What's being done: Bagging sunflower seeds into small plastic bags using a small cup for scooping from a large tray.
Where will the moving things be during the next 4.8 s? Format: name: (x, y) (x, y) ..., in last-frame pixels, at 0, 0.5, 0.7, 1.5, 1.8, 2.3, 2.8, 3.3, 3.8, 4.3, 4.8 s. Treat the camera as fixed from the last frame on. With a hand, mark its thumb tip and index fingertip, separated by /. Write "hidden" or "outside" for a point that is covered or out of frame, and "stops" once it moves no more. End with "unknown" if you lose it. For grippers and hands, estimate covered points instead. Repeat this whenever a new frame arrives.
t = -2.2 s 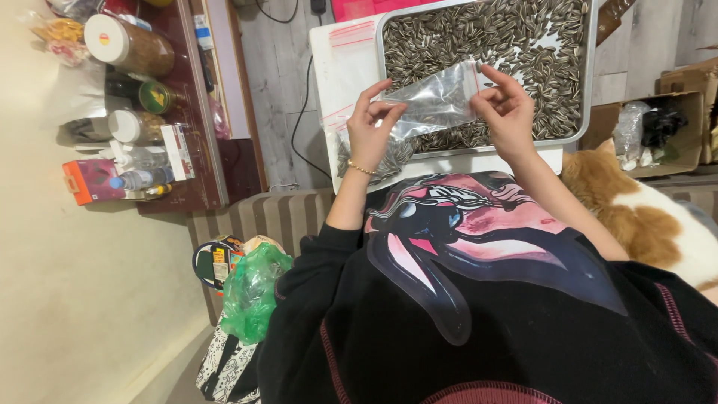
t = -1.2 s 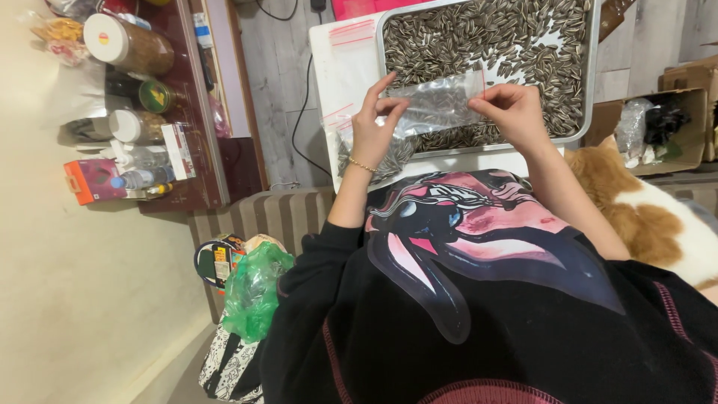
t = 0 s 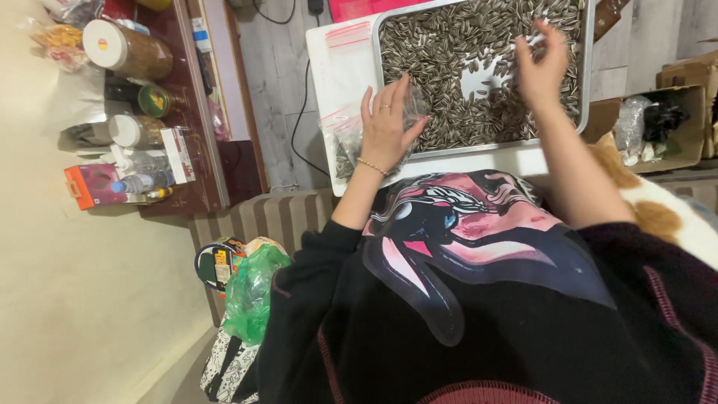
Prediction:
small clear zip bag: (408, 110) (397, 121) (399, 120) (408, 118) (414, 117) (433, 102) (439, 102) (449, 105) (451, 107) (420, 96) (407, 96)
left hand: (430, 117)/(405, 78) (419, 131)/(394, 94) (420, 130)/(395, 94) (429, 130)/(407, 92) (434, 129)/(412, 90) (453, 115)/(435, 70) (459, 116)/(440, 69) (467, 126)/(454, 74) (468, 129)/(455, 77) (443, 111)/(415, 63) (427, 108)/(395, 65)
right hand: (521, 38)/(536, 21) (451, 41)/(472, 23) (444, 82)/(450, 76) (438, 92)/(453, 68) (464, 71)/(465, 73) (503, 56)/(492, 69) (492, 60)/(491, 72) (490, 42)/(487, 74) (500, 39)/(492, 74) (442, 88)/(456, 62) (451, 91)/(445, 78)

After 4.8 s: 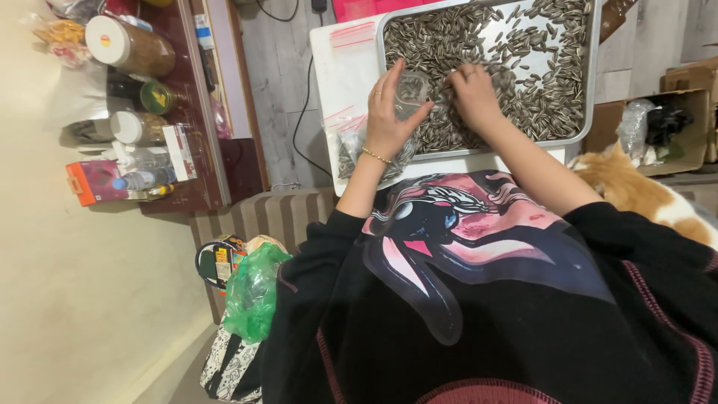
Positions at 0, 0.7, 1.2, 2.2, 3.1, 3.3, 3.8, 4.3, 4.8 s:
small clear zip bag: (412, 94) (436, 100) (454, 104) (451, 103) (427, 108) (426, 108) (423, 102) (450, 104) (435, 93)
left hand: (432, 106)/(400, 62) (455, 119)/(432, 70) (470, 124)/(458, 76) (466, 120)/(451, 76) (445, 120)/(422, 77) (445, 122)/(420, 80) (442, 114)/(414, 75) (465, 119)/(446, 75) (455, 107)/(429, 64)
right hand: (456, 89)/(450, 76) (509, 51)/(506, 61) (496, 37)/(495, 75) (491, 40)/(472, 63) (460, 55)/(457, 35) (442, 79)/(454, 48) (455, 71)/(451, 69) (484, 53)/(475, 65) (472, 52)/(466, 46)

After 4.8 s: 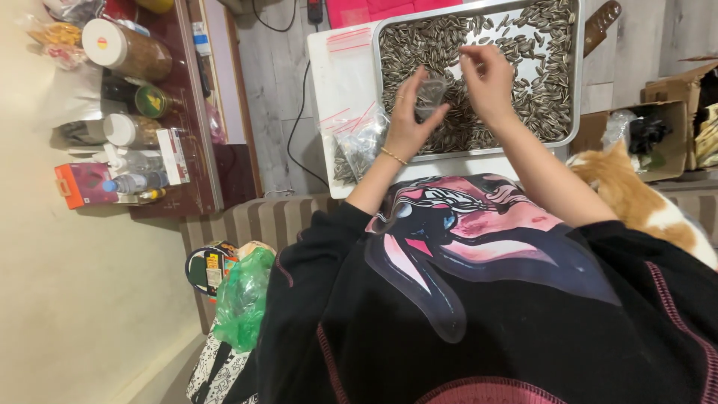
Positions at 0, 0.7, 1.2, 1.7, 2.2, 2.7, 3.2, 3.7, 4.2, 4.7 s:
small clear zip bag: (429, 97) (413, 88) (444, 100) (445, 101) (446, 97) (431, 85) (425, 86) (432, 100) (439, 112) (434, 108)
left hand: (448, 109)/(423, 68) (431, 96)/(399, 56) (457, 115)/(438, 67) (457, 118)/(442, 71) (458, 115)/(439, 68) (445, 102)/(416, 36) (403, 67)/(423, 45) (424, 83)/(433, 73) (439, 110)/(438, 102) (419, 111)/(425, 96)
right hand: (463, 58)/(457, 52) (478, 64)/(461, 73) (492, 29)/(483, 68) (486, 28)/(470, 65) (506, 22)/(494, 61) (473, 59)/(454, 59) (425, 128)/(418, 108) (439, 97)/(432, 88) (443, 102)/(445, 96) (446, 97)/(452, 97)

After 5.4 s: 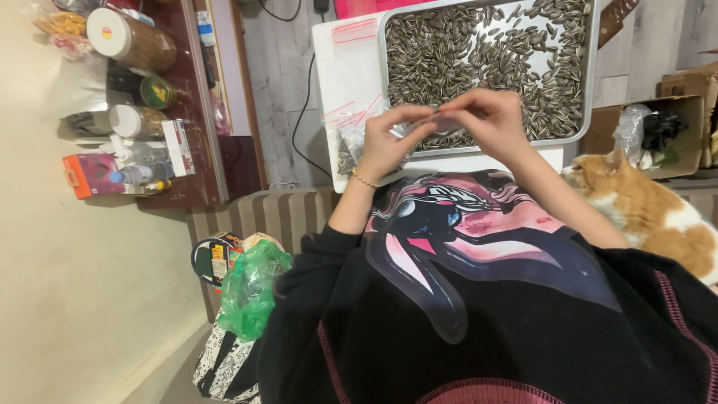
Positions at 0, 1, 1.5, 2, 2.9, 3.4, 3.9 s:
small clear zip bag: (440, 125) (371, 133) (403, 140) stops
small clear zip bag: hidden (355, 60) (358, 62) (365, 80) (440, 110) stops
left hand: (435, 128)/(433, 112) (395, 142)/(332, 109) (361, 77)/(341, 76) (369, 75)/(372, 64) (412, 112)/(395, 86) (413, 110)/(397, 85) (410, 111)/(394, 80)
right hand: (441, 112)/(443, 107) (436, 125)/(428, 119) (501, 103)/(504, 90) (501, 99)/(508, 78) (471, 110)/(485, 75) (474, 108)/(478, 101) (470, 115)/(473, 112)

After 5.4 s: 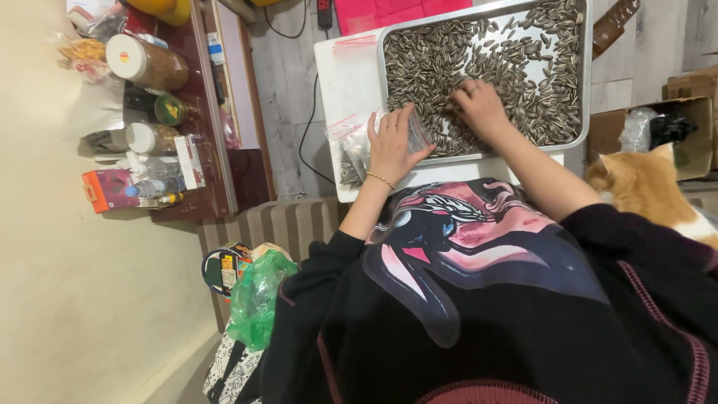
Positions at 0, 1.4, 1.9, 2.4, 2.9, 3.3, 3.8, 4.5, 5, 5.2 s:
small clear zip bag: (413, 130) (449, 111) (444, 108) (440, 107) (440, 107) (443, 107) (445, 109) (407, 91) (429, 101) (444, 107)
left hand: (436, 147)/(411, 104) (458, 134)/(450, 83) (467, 127)/(446, 81) (463, 125)/(441, 79) (463, 124)/(440, 79) (454, 128)/(443, 81) (457, 129)/(445, 83) (410, 87)/(386, 55) (455, 119)/(432, 71) (467, 127)/(447, 77)
right hand: (450, 108)/(453, 95) (482, 49)/(465, 78) (482, 51)/(476, 48) (469, 84)/(474, 82) (496, 66)/(492, 70) (476, 46)/(465, 75) (473, 50)/(460, 76) (459, 92)/(459, 85) (493, 45)/(489, 72) (477, 39)/(466, 75)

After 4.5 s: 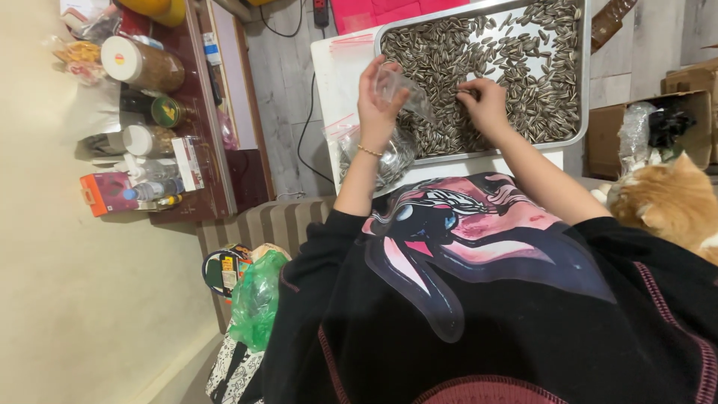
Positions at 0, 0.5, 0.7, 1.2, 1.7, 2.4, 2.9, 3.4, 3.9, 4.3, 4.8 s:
small clear zip bag: (404, 93) (426, 103) (442, 109) (426, 99) (410, 94) (442, 109) (444, 107) (441, 113) (428, 103) (429, 108) (445, 116)
left hand: (407, 89)/(383, 57) (453, 121)/(429, 72) (465, 129)/(444, 78) (450, 108)/(430, 69) (416, 92)/(399, 54) (464, 122)/(446, 75) (469, 119)/(451, 73) (450, 118)/(455, 70) (403, 65)/(432, 46) (416, 74)/(444, 77) (448, 106)/(451, 98)
right hand: (457, 93)/(457, 86) (490, 46)/(487, 73) (474, 41)/(463, 77) (465, 55)/(460, 48) (460, 92)/(458, 83) (449, 66)/(445, 83) (451, 76)/(431, 92) (484, 57)/(450, 61) (439, 135)/(431, 123) (444, 122)/(431, 114) (449, 102)/(451, 91)

